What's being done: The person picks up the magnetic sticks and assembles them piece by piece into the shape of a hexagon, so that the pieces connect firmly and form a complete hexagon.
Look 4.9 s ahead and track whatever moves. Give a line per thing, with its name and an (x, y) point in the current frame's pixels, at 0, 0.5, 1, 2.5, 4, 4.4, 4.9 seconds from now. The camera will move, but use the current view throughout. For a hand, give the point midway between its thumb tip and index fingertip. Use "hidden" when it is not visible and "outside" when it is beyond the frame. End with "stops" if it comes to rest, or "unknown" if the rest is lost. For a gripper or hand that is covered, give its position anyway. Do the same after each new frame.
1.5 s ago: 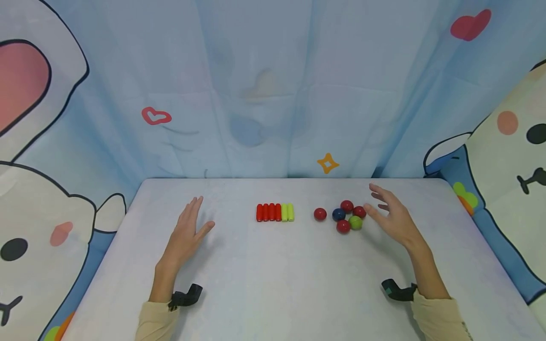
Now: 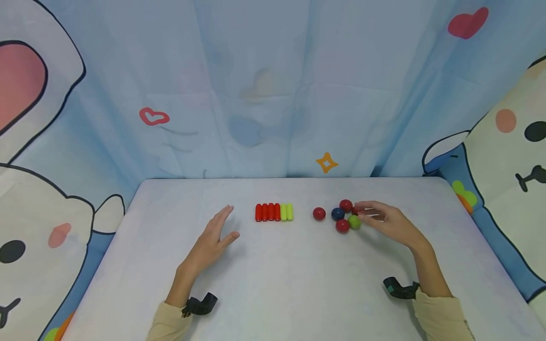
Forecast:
red magnetic ball: (342, 226) (342, 226) (342, 226) (343, 227) (337, 230) (335, 233) (326, 228)
left hand: (253, 218) (260, 224) (270, 225) (277, 213) (264, 215) (261, 216) (262, 211)
right hand: (370, 211) (360, 216) (356, 221) (355, 224) (350, 230) (347, 233) (337, 228)

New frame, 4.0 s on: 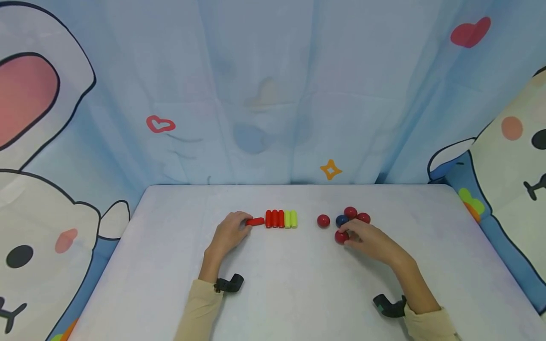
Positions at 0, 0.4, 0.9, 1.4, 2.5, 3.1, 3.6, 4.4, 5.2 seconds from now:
red magnetic stick: (255, 222) (252, 223) (252, 217) (256, 219) (259, 230) (264, 232) (266, 232) stops
red magnetic ball: (341, 237) (339, 239) (331, 235) (308, 232) (292, 229) (293, 230) (291, 232) (286, 234) (285, 235)
left hand: (267, 221) (265, 222) (265, 217) (269, 218) (273, 226) (277, 228) (278, 229) (282, 231) (283, 233)
right hand: (354, 237) (351, 240) (342, 235) (322, 227) (308, 224) (308, 224) (307, 225) (301, 229) (301, 231)

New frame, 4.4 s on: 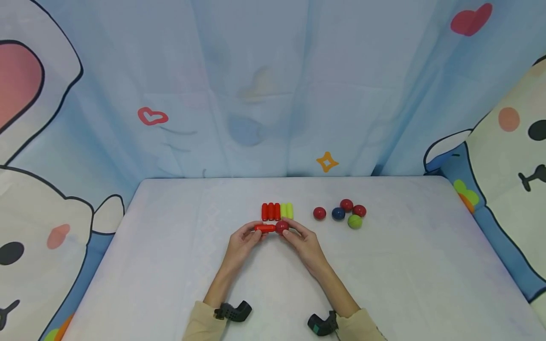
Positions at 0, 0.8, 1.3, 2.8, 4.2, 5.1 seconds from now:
red magnetic stick: (265, 228) (264, 229) (263, 229) (258, 238) (258, 242) (251, 240)
red magnetic ball: (282, 227) (281, 228) (279, 228) (274, 233) (268, 234) (260, 230)
left hand: (278, 225) (280, 226) (280, 227) (286, 232) (287, 232) (279, 228)

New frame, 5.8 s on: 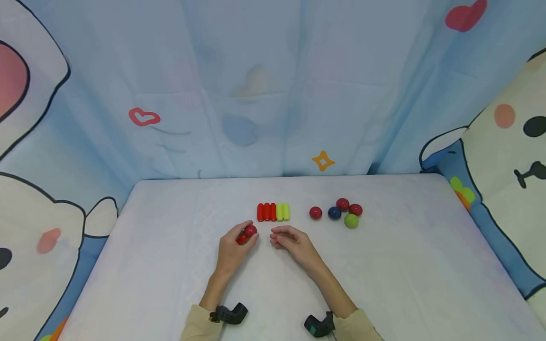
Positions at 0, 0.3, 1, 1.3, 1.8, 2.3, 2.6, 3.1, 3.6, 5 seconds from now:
lime green magnetic stick: (287, 212) (287, 212) (287, 213) (295, 215) (295, 215) (296, 215) (296, 210) (292, 208) (279, 216) (265, 226)
right hand: (289, 232) (295, 217) (301, 214) (306, 216) (308, 216) (312, 214) (310, 208) (309, 205) (298, 211) (284, 222)

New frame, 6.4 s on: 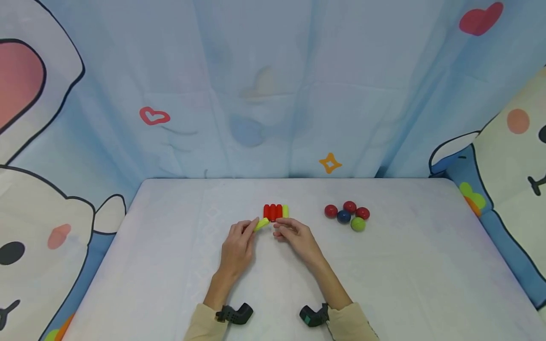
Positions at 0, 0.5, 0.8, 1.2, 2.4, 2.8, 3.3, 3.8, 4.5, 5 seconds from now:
red magnetic ball: (331, 211) (331, 211) (331, 211) (331, 211) (330, 210) (330, 211) (323, 216) (318, 215) (294, 218) (279, 224)
left hand: (273, 224) (271, 224) (269, 223) (268, 223) (262, 225) (263, 224) (264, 225) (265, 224) (267, 224) (271, 226)
right hand: (292, 222) (299, 219) (304, 216) (310, 213) (337, 205) (338, 208) (333, 213) (328, 212) (305, 215) (291, 223)

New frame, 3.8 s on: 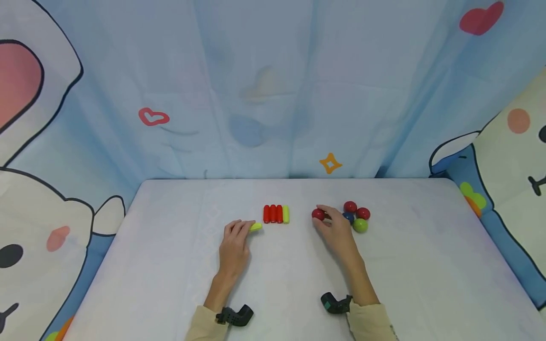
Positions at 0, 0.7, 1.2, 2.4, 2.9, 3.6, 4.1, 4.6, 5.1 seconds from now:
red magnetic stick: hidden hidden hidden hidden hidden (221, 243) (217, 252) stops
lime green magnetic stick: (255, 226) (257, 227) (261, 229) (262, 230) (261, 233) (257, 235) (245, 231) (245, 231) hidden
red magnetic ball: (318, 215) (294, 218) (280, 225) (276, 228) (273, 231) (266, 235) (259, 227) (258, 227) (257, 232)
left hand: (265, 225) (268, 225) (272, 227) (273, 227) (279, 231) (274, 231) (272, 225) (272, 224) (276, 228)
right hand: (329, 212) (306, 216) (292, 223) (293, 225) (292, 227) (295, 223) (297, 223) (301, 222) (302, 220)

